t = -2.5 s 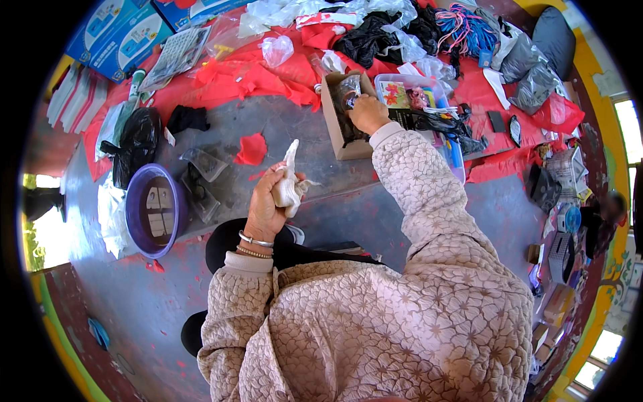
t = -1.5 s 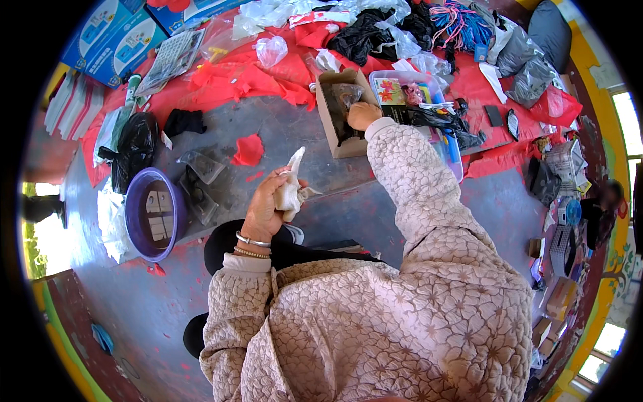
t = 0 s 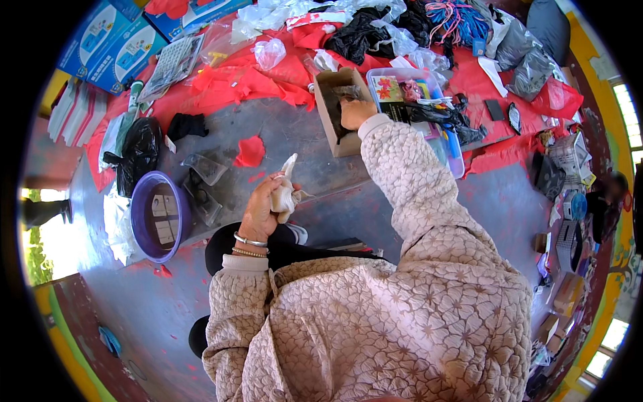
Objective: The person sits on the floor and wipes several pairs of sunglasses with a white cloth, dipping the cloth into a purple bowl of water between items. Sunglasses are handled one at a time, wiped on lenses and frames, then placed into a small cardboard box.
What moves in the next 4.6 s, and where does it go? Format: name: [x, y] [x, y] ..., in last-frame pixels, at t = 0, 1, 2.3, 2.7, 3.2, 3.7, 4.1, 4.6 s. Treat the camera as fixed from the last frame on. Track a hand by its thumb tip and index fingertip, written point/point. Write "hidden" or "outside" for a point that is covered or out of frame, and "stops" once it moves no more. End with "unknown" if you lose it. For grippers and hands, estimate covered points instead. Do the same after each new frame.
white cloth: [284, 195] [234, 175] [162, 276] [167, 268] [155, 273] [155, 303] [164, 297] [171, 301]
black-framed glasses: [198, 188] [198, 188] [205, 175] [167, 201] [141, 270] [144, 284] [153, 281] [143, 272]
left hand: [278, 180]/[285, 174] [226, 173]/[221, 153] [145, 271]/[152, 262] [150, 260]/[152, 253] [135, 277]/[135, 263] [133, 295]/[138, 289] [143, 289]/[149, 287] [148, 285]/[156, 280]
right hand: [346, 115]/[346, 101] [251, 132]/[242, 132] [215, 174]/[214, 179] [181, 196]/[180, 204] [145, 268]/[154, 271] [143, 275]/[155, 282] [150, 271]/[156, 286] [148, 263]/[153, 276]

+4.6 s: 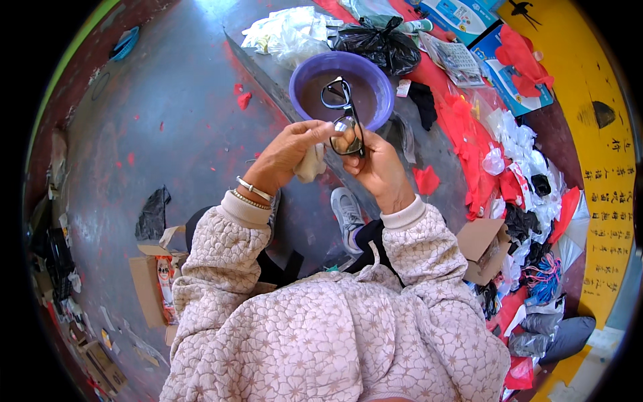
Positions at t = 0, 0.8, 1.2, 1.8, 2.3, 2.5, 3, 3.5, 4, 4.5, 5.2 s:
white cloth: [311, 163] [297, 174] [302, 176] [280, 131] [304, 135] [312, 129] [315, 117] [320, 117] [304, 134] [306, 143] [303, 146]
black-framed glasses: [344, 115] [316, 150] [333, 123] [277, 71] [262, 96] [266, 82] [252, 69] [178, 117] [182, 228] [189, 216] [163, 216]
left hand: [328, 125]/[332, 134] [307, 169]/[301, 164] [312, 154]/[309, 158] [278, 98]/[286, 106] [289, 107]/[297, 109] [297, 96]/[306, 101] [270, 83]/[273, 90] [200, 107]/[213, 109] [198, 224]/[205, 227] [197, 214]/[201, 216] [214, 207]/[219, 207]
right hand: [361, 125]/[346, 134] [315, 126]/[319, 131] [338, 102]/[338, 107] [340, 102]/[333, 109] [286, 134]/[291, 114] [301, 128]/[300, 113] [329, 106]/[319, 105] [328, 104]/[312, 105] [310, 121]/[298, 122] [314, 130]/[304, 133] [315, 129]/[300, 132]

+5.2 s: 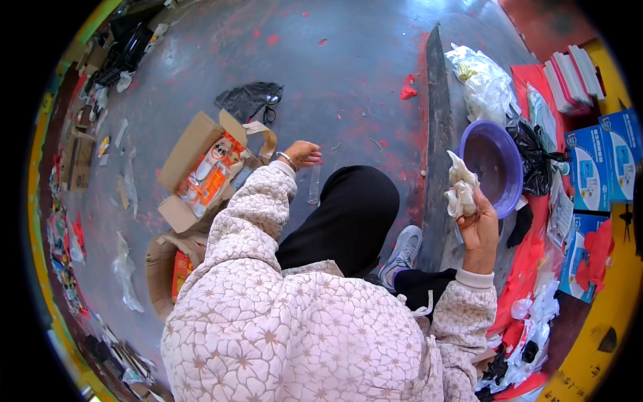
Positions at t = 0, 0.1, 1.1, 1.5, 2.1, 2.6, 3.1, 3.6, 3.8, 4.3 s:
white cloth: [460, 189] [464, 188] [453, 166] [466, 199] [464, 208] [472, 195] [452, 154] [483, 192] [492, 206] [513, 211]
sunglasses in clear plastic sleeve: [492, 237] [492, 237] [492, 237] [494, 233] [501, 261] [519, 201] [490, 154] [500, 179] [489, 171] [482, 182]
left hand: [318, 146]/[320, 149] [330, 135]/[333, 137] [468, 143]/[473, 157] [483, 181]/[480, 189] [483, 195]/[483, 198] [503, 172]/[498, 185] [480, 126]/[486, 137] [501, 155]/[512, 164] [497, 140]/[510, 150] [499, 181]/[500, 181]
right hand: [481, 188]/[466, 177] [482, 188]/[469, 176] [505, 226]/[506, 222] [483, 242]/[490, 244] [495, 274]/[494, 268] [499, 228]/[512, 223] [466, 208]/[507, 203] [491, 200]/[496, 197] [487, 210]/[484, 210] [507, 232]/[523, 229]

